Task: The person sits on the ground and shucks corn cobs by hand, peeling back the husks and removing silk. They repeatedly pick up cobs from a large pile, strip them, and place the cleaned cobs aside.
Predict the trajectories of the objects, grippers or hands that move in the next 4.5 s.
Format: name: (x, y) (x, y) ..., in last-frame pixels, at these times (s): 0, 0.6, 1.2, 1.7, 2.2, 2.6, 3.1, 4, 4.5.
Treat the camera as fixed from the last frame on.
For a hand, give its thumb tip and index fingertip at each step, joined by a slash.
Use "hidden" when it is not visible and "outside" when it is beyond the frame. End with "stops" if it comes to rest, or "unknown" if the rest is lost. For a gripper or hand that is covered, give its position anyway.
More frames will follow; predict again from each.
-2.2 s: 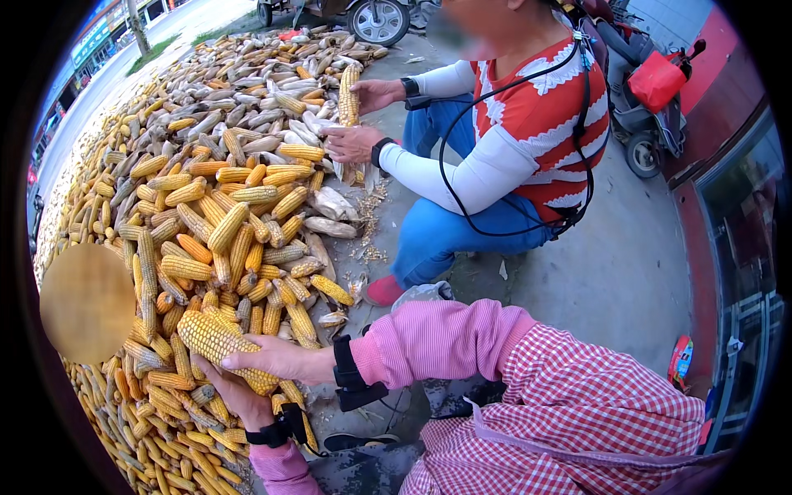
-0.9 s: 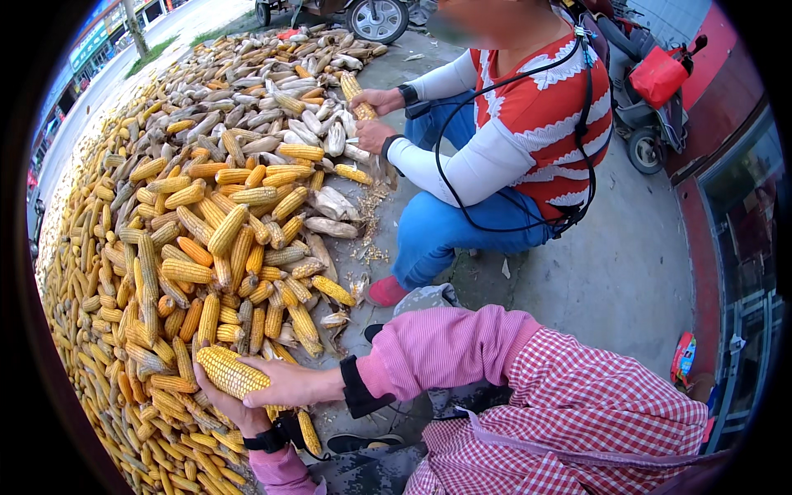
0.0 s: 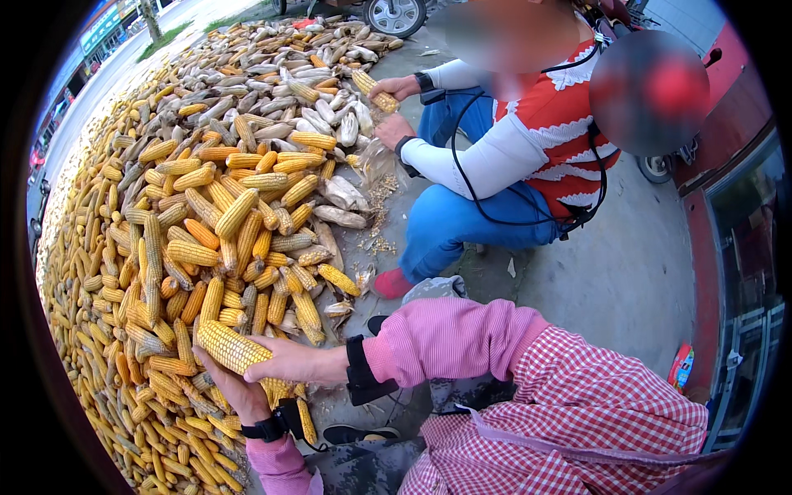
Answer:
pale yellow corn cob: (235, 349) (249, 354) (393, 426) hidden hidden hidden hidden hidden hidden
large yellow corn cob: hidden (237, 393) (229, 405) (228, 398) (230, 409) (252, 404) (405, 423) hidden hidden
left hand: (198, 348)/(215, 326) (212, 385)/(219, 374) (202, 400)/(206, 392) (206, 390)/(211, 382) (200, 396)/(199, 385) (182, 401)/(195, 396) (191, 403)/(204, 400) (277, 386)/(287, 384) (180, 421)/(183, 412)
right hand: (249, 373)/(238, 341) (259, 371)/(258, 358) (386, 425)/(383, 419) (84, 254)/(83, 247) (257, 434)/(258, 421) (291, 431)/(285, 409) (416, 417)/(410, 406) (260, 374)/(266, 380) (386, 393)/(387, 385)

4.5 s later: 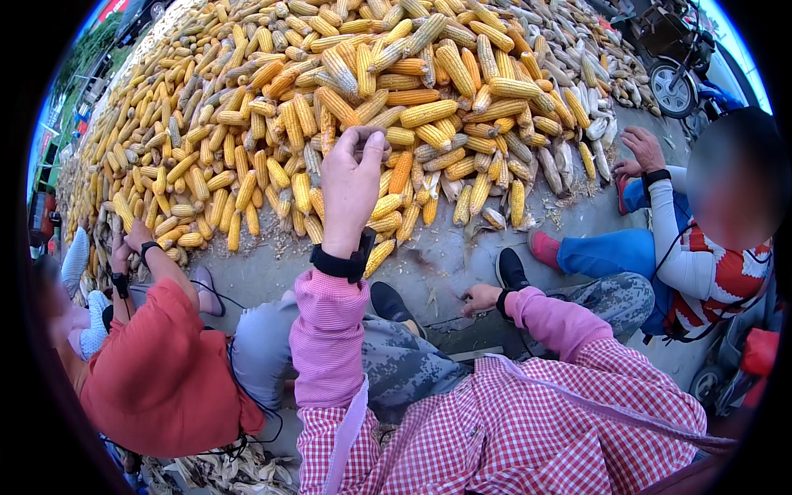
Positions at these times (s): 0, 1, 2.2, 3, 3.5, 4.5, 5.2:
long yellow corn cob: hidden hidden (413, 189) (416, 191) (472, 75) hidden hidden
short thick yellow corn cob: (385, 207) (385, 207) (407, 220) (334, 157) (329, 151) (453, 207) hidden
left hand: (380, 137)/(384, 136) (329, 119)/(333, 112) (344, 133)/(351, 128) (331, 142)/(317, 132) (315, 141)/(312, 128) (441, 184)/(422, 155) (456, 163)/(446, 146)
right hand: (463, 305)/(466, 301) (389, 236)/(377, 212) (430, 209)/(411, 208) (426, 228)/(422, 223) (491, 91)/(486, 99) (445, 211)/(428, 212) (642, 52)/(602, 36)

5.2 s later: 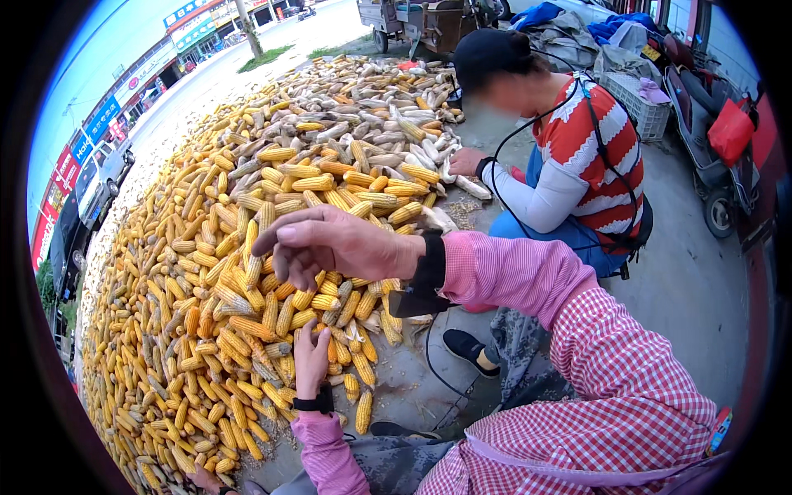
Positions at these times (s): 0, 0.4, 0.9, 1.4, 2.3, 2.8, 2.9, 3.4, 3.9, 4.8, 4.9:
pale yellow corn cob: hidden hidden hidden (391, 299) (403, 307) (392, 338) (389, 343) (379, 381) (309, 215) hidden hidden
left hand: (327, 331)/(318, 321) (369, 326)/(362, 317) (372, 339)/(372, 333) (357, 343)/(349, 334) (354, 370)/(342, 355) (356, 370)/(344, 356) (356, 371)/(344, 356) (347, 374)/(333, 348) (351, 371)/(337, 354) (360, 378)/(345, 359) (361, 375)/(347, 356)
right hand: (288, 226)/(267, 243) (375, 287)/(365, 292) (367, 296)/(356, 306) (384, 325)/(376, 333) (398, 319)/(405, 319) (401, 342)/(395, 351) (402, 345)/(394, 356) (399, 388)/(401, 397) (336, 222)/(338, 227) (396, 339)/(410, 335) (395, 337)/(410, 332)

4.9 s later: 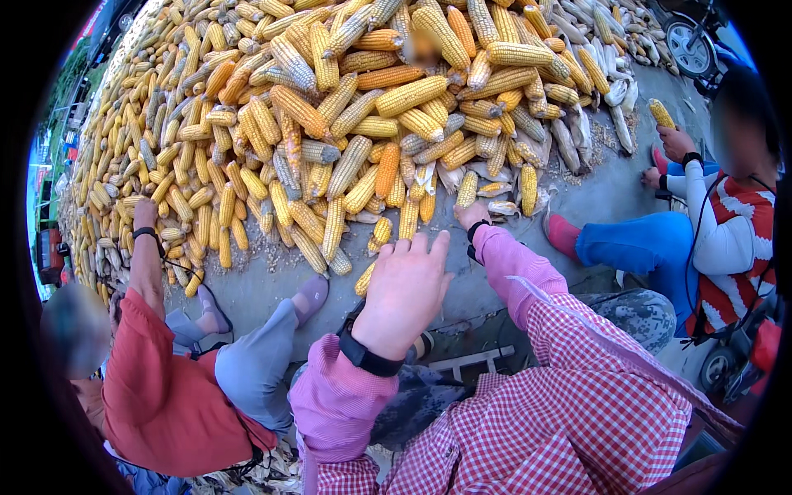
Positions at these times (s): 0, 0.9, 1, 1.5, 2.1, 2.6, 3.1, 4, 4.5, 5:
yellow corn cob: (408, 219) (408, 219) (408, 219) (408, 219) (412, 232) (431, 255) (425, 237) (443, 323) hidden hidden
left hand: (447, 275)/(442, 235) (388, 260)/(371, 223) (388, 259)/(372, 224) (460, 274)/(454, 254) (458, 277)/(451, 254) (398, 267)/(399, 224) (380, 251)/(386, 225) (384, 245)/(374, 201) (411, 241)/(395, 211) (412, 261)/(400, 222)
right hand: (457, 206)/(473, 209) outside outside (410, 244)/(415, 238) (411, 240)/(414, 229) (461, 244)/(443, 263) (465, 248)/(454, 235) (457, 328)/(461, 319) outside (427, 215)/(435, 213)

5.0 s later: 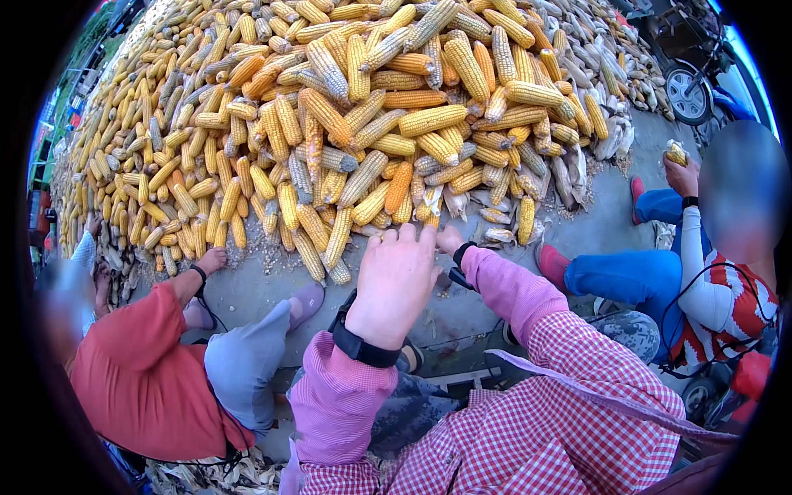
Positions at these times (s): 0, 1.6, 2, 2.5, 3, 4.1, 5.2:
yellow corn cob with uneven kernels: (377, 289) (377, 289) (381, 282) (385, 274) (349, 203) (458, 207) (484, 305)
stubby yellow corn cob: (382, 252) (382, 252) (382, 252) (382, 252) (382, 252) (419, 190) (442, 267)
left hand: (431, 271)/(425, 233) (376, 252)/(355, 218) (372, 245)/(352, 212) (363, 247)/(346, 213) (341, 239)/(314, 218) (460, 249)/(441, 223) (479, 336)/(450, 306)
right hand: (428, 236)/(435, 235) (418, 166)/(404, 177) (372, 291)/(366, 276) (386, 283)/(387, 272) (382, 186)/(364, 211) (442, 208)/(424, 200) (478, 282)/(447, 284)

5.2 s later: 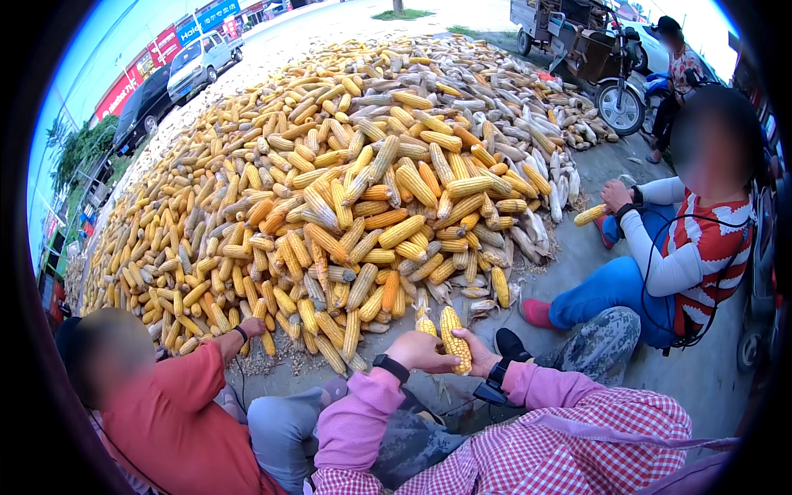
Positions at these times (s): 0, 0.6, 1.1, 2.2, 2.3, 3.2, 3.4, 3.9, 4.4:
yellow corn cob with uneven kernels: (454, 338) (453, 408) hidden hidden hidden hidden hidden hidden hidden
stubby yellow corn cob: (426, 327) (441, 415) hidden hidden hidden hidden hidden hidden hidden
clump of corn silk and husk scraps: hidden hidden (451, 301) (469, 319) (464, 322) (453, 339) (473, 329) (447, 326) (445, 358)
left hand: (458, 362)/(436, 351) (439, 321)/(430, 312) (413, 300)/(399, 293) (398, 301)/(387, 294) (401, 301)/(390, 294) (399, 306)/(389, 297) stops
right hand: (453, 329)/(433, 339) (437, 398)/(434, 411) (439, 31)/(417, 37) (470, 326)/(479, 317) (463, 330)/(470, 325) (460, 338)/(458, 328) (475, 336)/(481, 331) (452, 325)/(455, 319) (450, 364)/(454, 358)

